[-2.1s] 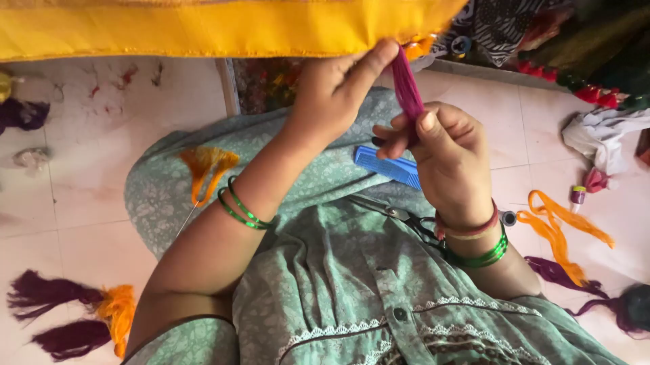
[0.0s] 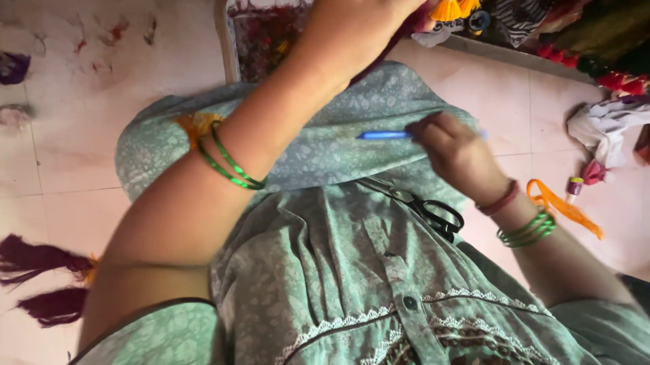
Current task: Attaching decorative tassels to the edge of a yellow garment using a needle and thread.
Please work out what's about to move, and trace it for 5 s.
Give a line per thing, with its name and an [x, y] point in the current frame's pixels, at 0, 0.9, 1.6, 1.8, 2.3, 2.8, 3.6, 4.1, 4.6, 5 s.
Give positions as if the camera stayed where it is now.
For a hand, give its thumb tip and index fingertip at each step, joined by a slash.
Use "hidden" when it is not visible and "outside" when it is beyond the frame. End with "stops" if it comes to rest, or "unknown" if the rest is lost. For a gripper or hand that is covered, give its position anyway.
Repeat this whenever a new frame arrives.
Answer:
blue plastic comb: [416, 135] [516, 62] [516, 31] [524, 62] [366, 168] [371, 162] stops
magenta thread tassel: [391, 46] [411, 42] [396, 75] [418, 41] [410, 47] [420, 30] [455, 70] [444, 69] [413, 42] [411, 21]
left hand: outside/[428, 12] outside/[432, 20] outside/[429, 16] [436, 1]/[439, 18] [417, 13]/[429, 22] [418, 46]/[420, 42] [435, 31]/[445, 12] [440, 35]/[460, 14] [412, 24]/[437, 20] [400, 28]/[401, 13]
right hand: [420, 140]/[412, 130] [481, 78]/[458, 63] [505, 64]/[478, 56] [490, 70]/[469, 61] [388, 158]/[390, 131] outside [478, 75]/[444, 94] [439, 101]/[422, 121] [431, 67]/[392, 70] outside

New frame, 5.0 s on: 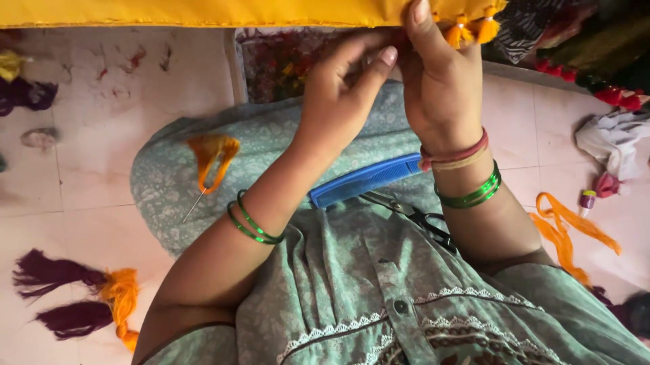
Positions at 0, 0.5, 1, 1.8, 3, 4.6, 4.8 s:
magenta thread tassel: [400, 44] hidden hidden [393, 61] [394, 88] [417, 92] [418, 85]
yellow garment: [249, 12] [246, 15] [254, 12] [251, 8] [244, 8] [230, 25] [260, 27]
left hand: [390, 50]/[390, 36] [407, 26]/[413, 25] [415, 30]/[417, 25] [402, 38]/[396, 34] [408, 37]/[417, 43] [441, 32]/[440, 23] [439, 52]/[437, 46]
right hand: [422, 8]/[414, 11] [424, 34]/[416, 15] [418, 37]/[403, 35] [412, 37]/[393, 41] [415, 50]/[395, 58] unknown

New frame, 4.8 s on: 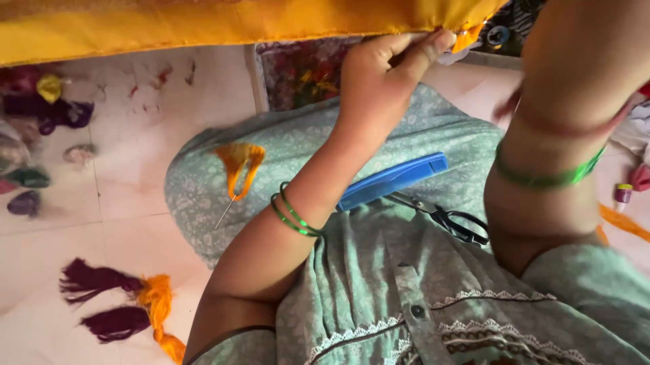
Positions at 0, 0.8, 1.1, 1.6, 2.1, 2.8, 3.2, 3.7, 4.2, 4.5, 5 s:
magenta thread tassel: [422, 74] [425, 41] [411, 41] [410, 54] [410, 54] [409, 55] [402, 47] [391, 68] [392, 83] [372, 88] [365, 63]
yellow garment: [254, 21] [242, 2] outside [248, 5] [240, 7] [227, 2] [225, 7] [222, 12] [225, 11] [206, 6] [209, 10]
thin white thread: hidden [401, 42] [386, 38] [405, 93] [391, 69] [402, 96] [407, 109] [414, 113] [444, 37] [382, 76] [384, 7]
left hand: [443, 37]/[441, 31] [414, 20]/[429, 27] [399, 19]/[410, 23] [406, 31]/[421, 34] [398, 50]/[404, 49] [404, 24]/[423, 36] [396, 15]/[415, 27] [401, 37]/[404, 53] [421, 50]/[416, 62] [405, 42]/[406, 48] [390, 32]/[396, 24]
right hand: outside [423, 81]/[423, 78] [616, 57]/[581, 68] [607, 74]/[606, 71] [396, 115]/[376, 42] [419, 141]/[418, 88] [440, 162]/[442, 115] [458, 126]/[464, 84] [470, 54]/[474, 36] [479, 13]/[450, 15] unknown

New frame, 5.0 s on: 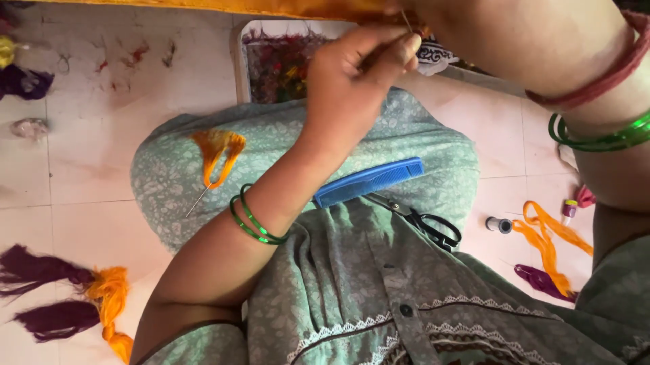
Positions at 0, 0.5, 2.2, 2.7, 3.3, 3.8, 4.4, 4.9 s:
magenta thread tassel: [384, 69] [381, 40] hidden [384, 87] [415, 33] [414, 48] [397, 87] [391, 62]
yellow garment: [244, 6] [284, 2] [289, 4] [297, 10] [284, 9] [240, 2] [257, 5] [252, 4]
thin white thread: [406, 20] hidden hidden [430, 40] [422, 51] [424, 46] [425, 40] [419, 39]
left hand: [410, 44]/[415, 37] [411, 26]/[405, 29] [406, 36]/[409, 24] [408, 44]/[411, 39] [411, 42]/[408, 35] [396, 46]/[408, 25] [410, 47]/[412, 34] [414, 49]/[409, 41]

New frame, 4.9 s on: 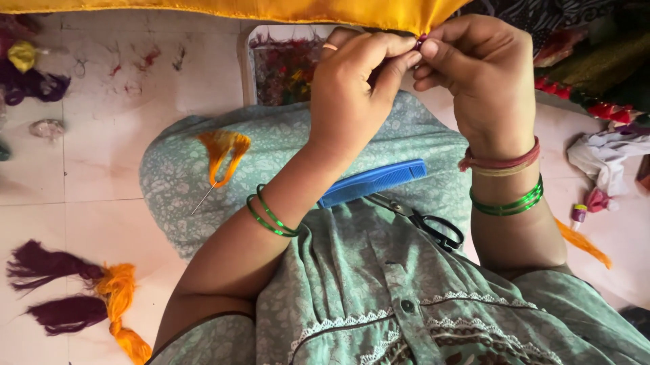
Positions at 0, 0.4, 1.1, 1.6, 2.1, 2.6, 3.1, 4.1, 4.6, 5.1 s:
magenta thread tassel: [391, 66] [404, 85] [397, 71] [415, 55] [419, 41] [412, 65] [405, 87] [406, 77] [415, 59] [410, 69]
thin white thread: [418, 44] [419, 42] [408, 38] [413, 39] [414, 35] [416, 30] [418, 25] [424, 54] [413, 42] [426, 49]
left hand: [414, 54]/[408, 46] [418, 51]/[397, 44] [399, 40]/[386, 38] [411, 49]/[393, 54] [424, 61]/[421, 50] [421, 63]/[412, 56] [416, 55]/[402, 58] [416, 78]/[415, 75] [416, 86]/[427, 64] [404, 52]/[414, 31]
right hand: [430, 42]/[429, 40] [429, 40]/[429, 49] [426, 41]/[429, 45] [424, 43]/[426, 45] [434, 67]/[439, 66] [462, 48]/[459, 31] [439, 55]/[419, 45] [465, 26]/[468, 23] [429, 58]/[438, 54] [431, 55]/[443, 54]

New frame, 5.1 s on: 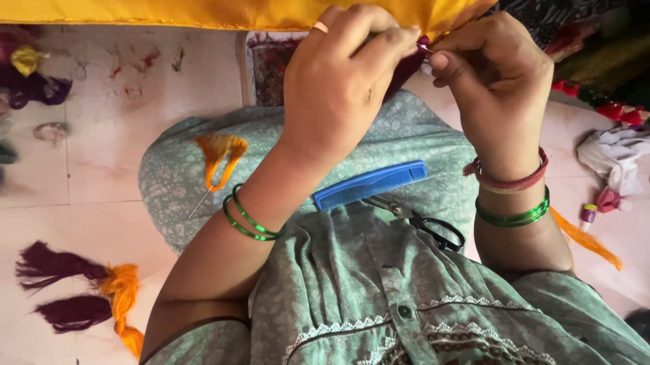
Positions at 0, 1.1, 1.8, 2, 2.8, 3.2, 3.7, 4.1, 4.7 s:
black-handled scissors: [411, 216] [411, 216] [411, 216] [411, 216] [411, 216] [411, 216] [411, 216] [403, 219] [439, 234]
magenta thread tassel: [407, 69] [415, 28] [405, 72] [404, 78] [401, 65] [399, 56] stops
yellow garment: [249, 14] [245, 7] [249, 6] [251, 7] [243, 7] [243, 7] [243, 7] [243, 7] [316, 11]
thin white thread: [425, 48] hidden [424, 34] [426, 37] [432, 47] [415, 45] [399, 54] [398, 38] [386, 36]
left hand: [402, 51]/[411, 30] [413, 51]/[417, 39] [414, 42]/[404, 43] [409, 51]/[408, 58] [417, 50]/[404, 53] [389, 20]/[382, 29] [398, 74]/[395, 71] [391, 52]/[383, 52] [389, 24]/[385, 28]
right hand: [430, 54]/[442, 53] [428, 73]/[427, 72] [436, 40]/[456, 18] [436, 46]/[427, 45] [438, 44]/[449, 49] [442, 33]/[463, 32] [401, 95]/[404, 96] [411, 227]/[401, 216] [467, 270]/[455, 249]

